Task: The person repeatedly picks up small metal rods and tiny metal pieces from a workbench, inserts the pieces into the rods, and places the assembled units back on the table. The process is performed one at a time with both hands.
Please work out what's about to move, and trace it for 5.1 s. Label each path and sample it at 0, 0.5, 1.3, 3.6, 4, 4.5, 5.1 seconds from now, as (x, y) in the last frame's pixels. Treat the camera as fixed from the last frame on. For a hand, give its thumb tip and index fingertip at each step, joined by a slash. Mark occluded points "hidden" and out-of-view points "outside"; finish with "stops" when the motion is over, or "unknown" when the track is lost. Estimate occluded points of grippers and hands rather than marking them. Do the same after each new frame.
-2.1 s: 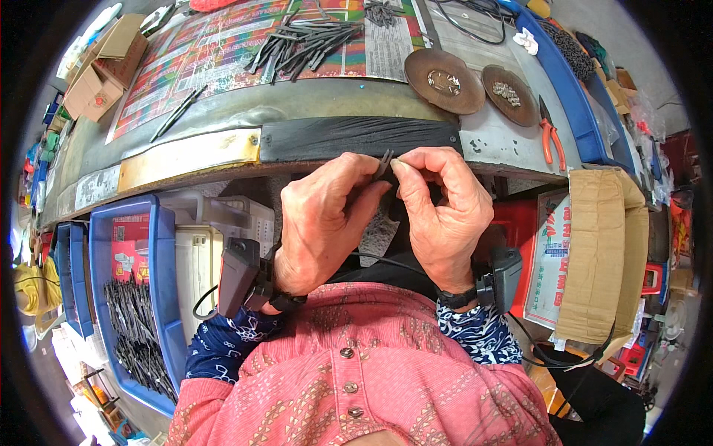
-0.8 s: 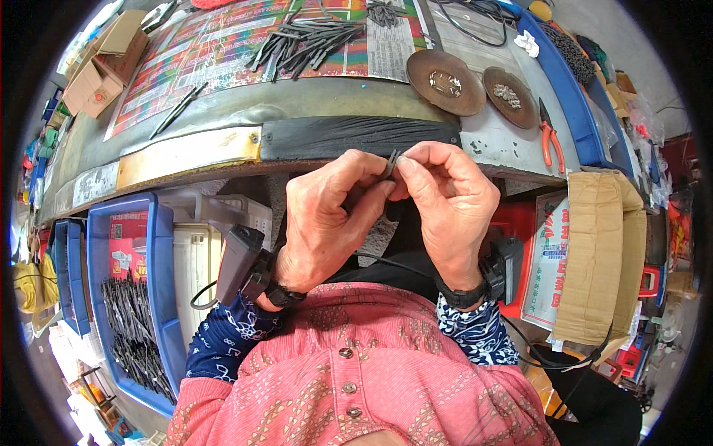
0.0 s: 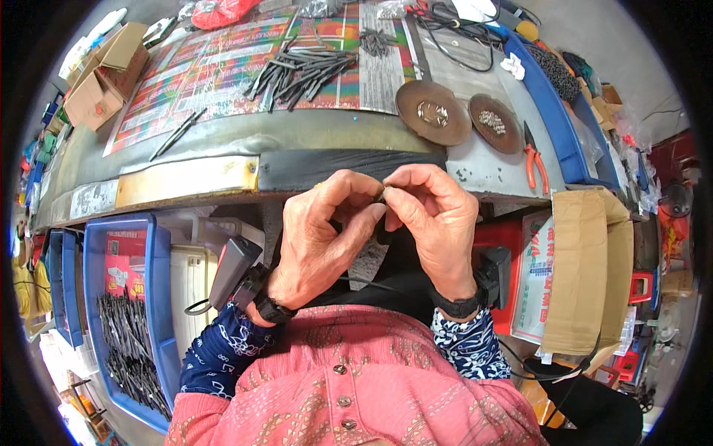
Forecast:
dark metal rod: (379, 195) (372, 175) hidden (380, 204) (379, 205) (378, 205) (385, 196)
left hand: (375, 207)/(376, 196) (367, 182)/(365, 181) (363, 180)/(353, 184) (376, 214)/(372, 217) unknown
right hand: (389, 191)/(388, 179) (436, 142)/(438, 140) (422, 63)/(425, 64) (406, 180)/(403, 173) (403, 179)/(401, 175) (392, 183)/(398, 180) (418, 181)/(423, 167)

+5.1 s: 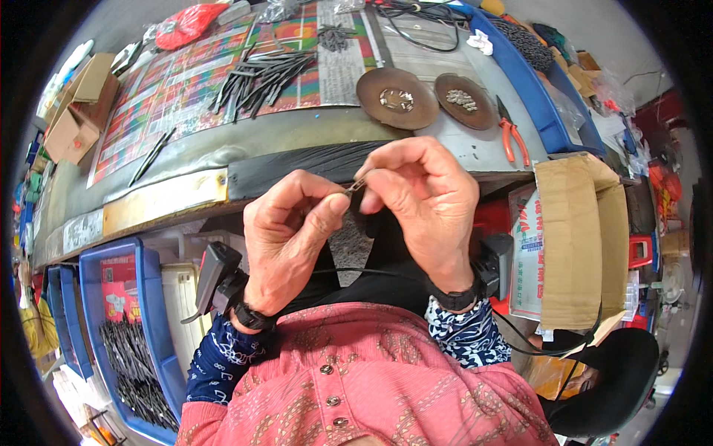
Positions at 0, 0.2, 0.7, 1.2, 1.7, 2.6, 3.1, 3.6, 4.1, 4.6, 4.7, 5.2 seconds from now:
dark metal rod: (349, 191) (342, 182) (346, 143) (351, 142) (350, 144) (349, 146) (335, 165) (345, 170) (351, 164) (359, 167) (359, 170) (358, 182)
short flat metal piece: (358, 185) (355, 170) (355, 133) (360, 132) (360, 135) (356, 137) (342, 154) (355, 155) (362, 149) (369, 147) (370, 150) (371, 162)
orange-handled pliers: (508, 127) (508, 127) (508, 124) (526, 104) (546, 67) (459, 93) (523, 119) (512, 129) stops
tiny silver pin: hidden hidden hidden hidden hidden hidden hidden hidden hidden hidden (378, 174) (356, 191)
left hand: (340, 199)/(340, 203) (335, 191)/(335, 192) (340, 152)/(342, 148) (344, 152)/(345, 150) (340, 150)/(339, 155) (341, 151)/(341, 154) (330, 171)/(332, 171) (341, 180)/(341, 165) (343, 176)/(346, 164) (347, 180)/(351, 168) (348, 184)/(352, 171) (347, 199)/(351, 185)
right hand: (377, 170)/(382, 155) (468, 137)/(473, 132) (504, 138)/(521, 129) (527, 131)/(537, 126) (494, 147)/(498, 96) (475, 137)/(478, 129) (517, 130)/(527, 138) (472, 122)/(488, 107) (462, 124)/(472, 109) (418, 155)/(421, 146) (388, 176)/(393, 164) (361, 194)/(368, 179)

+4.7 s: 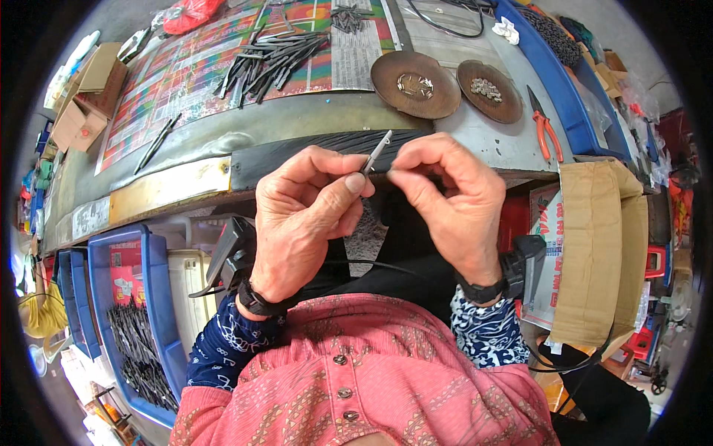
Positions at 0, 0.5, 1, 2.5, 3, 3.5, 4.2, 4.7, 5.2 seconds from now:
dark metal rod: (369, 165) (367, 178) (360, 189) (350, 185) (348, 176) (348, 182) (348, 185) (342, 184) (342, 179)
short flat metal piece: (381, 144) (381, 157) (380, 175) (369, 168) (360, 157) (361, 161) (360, 164) (353, 162) (353, 156)
tiny silver pin: (390, 169) (365, 188) (364, 199) (353, 193) (350, 182) (352, 186) (350, 190) (344, 188) (344, 185)
left hand: (356, 180)/(361, 166) (353, 197)/(358, 181) (345, 205)/(353, 191) (337, 197)/(340, 189) (335, 197)/(338, 182) (335, 198)/(340, 187) (336, 198)/(335, 192) (330, 196)/(330, 189) (330, 193)/(331, 185)
right hand: (401, 172)/(406, 159) (370, 191)/(378, 176) (367, 196)/(400, 169) (355, 189)/(388, 166) (348, 187)/(359, 174) (356, 185)/(357, 180) (356, 185)/(355, 180) (349, 184)/(345, 183) (346, 182)/(355, 167)

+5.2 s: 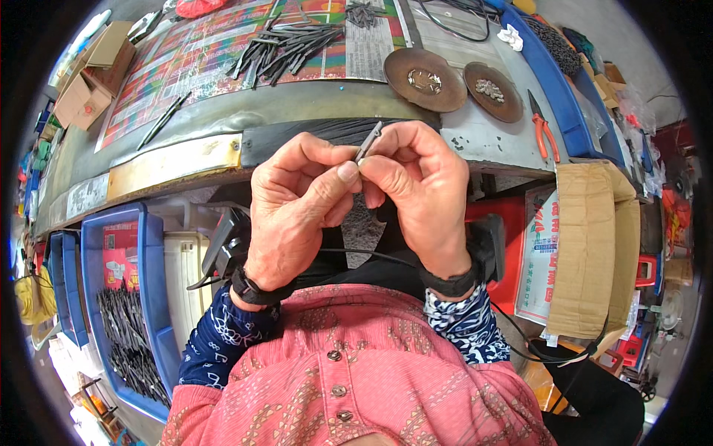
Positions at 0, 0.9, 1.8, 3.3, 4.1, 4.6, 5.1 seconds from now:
left hand: (348, 168)/(348, 162) (341, 167)/(344, 158) (344, 172)/(348, 159) (349, 172)/(352, 162) (348, 178)/(352, 164) (350, 179)/(354, 165) (356, 181)/(358, 165)
right hand: (365, 159)/(372, 147) (359, 167)/(369, 156) (355, 164)/(366, 161) (358, 159)/(377, 159) (359, 164)/(375, 166) (356, 165)/(376, 166) (353, 166)/(377, 125)

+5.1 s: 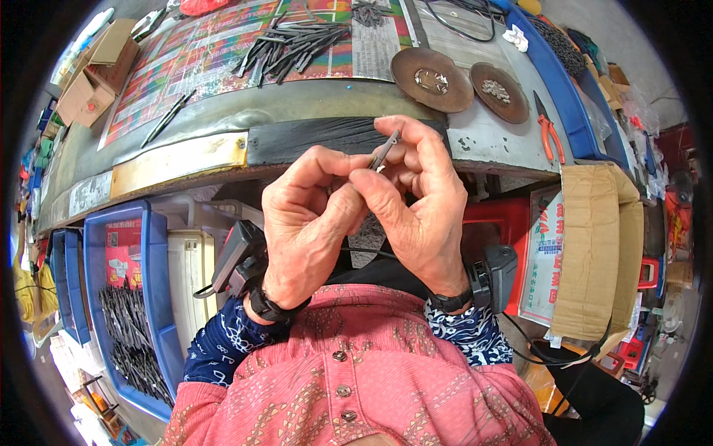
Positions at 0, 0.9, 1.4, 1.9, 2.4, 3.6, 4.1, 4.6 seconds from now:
dark metal rod: (377, 161) (375, 166) (372, 168) (384, 157) (384, 158) (377, 156) (390, 155) (378, 158)
right hand: (362, 165)/(386, 124) (361, 166)/(400, 108) (383, 153)/(410, 122) (363, 166)/(382, 170) (367, 165)/(387, 176) (362, 162)/(382, 172) (369, 161)/(391, 179) (360, 166)/(381, 175)

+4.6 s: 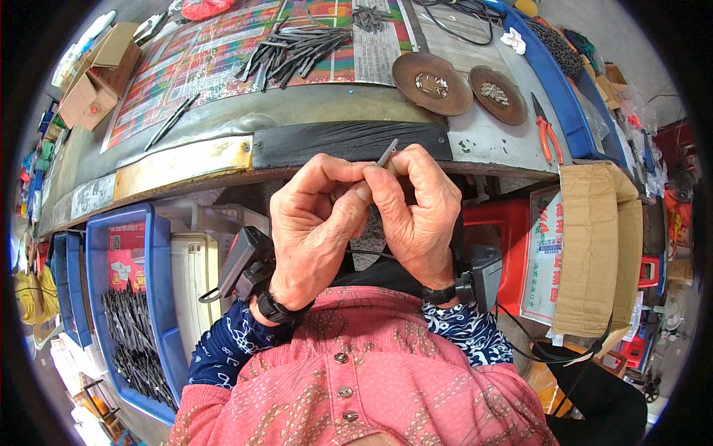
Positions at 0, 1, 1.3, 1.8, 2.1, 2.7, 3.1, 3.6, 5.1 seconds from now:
dark metal rod: (382, 161) (329, 160) (309, 144) (294, 139) (335, 125) (189, 102) (188, 104) (186, 104) (189, 98)
short flat metal piece: (391, 148) (341, 139) (320, 127) (303, 133) hidden hidden hidden hidden hidden
tiny silver pin: hidden (335, 162) (313, 148) hidden hidden hidden hidden hidden hidden
left hand: (366, 186)/(368, 177) (327, 176)/(326, 162) (302, 164)/(302, 150) (274, 157)/(283, 146) (312, 148)/(318, 141) (188, 118)/(186, 115) (182, 118)/(183, 115) (180, 117)/(179, 114) (189, 113)/(189, 108)
right hand: (365, 168)/(385, 177) (372, 162)/(394, 177) (377, 159)/(401, 174) (404, 133)/(420, 151) (403, 133)/(418, 151) (399, 138)/(417, 155) (394, 138)/(414, 154) (385, 140)/(405, 155) (417, 113)/(428, 103)

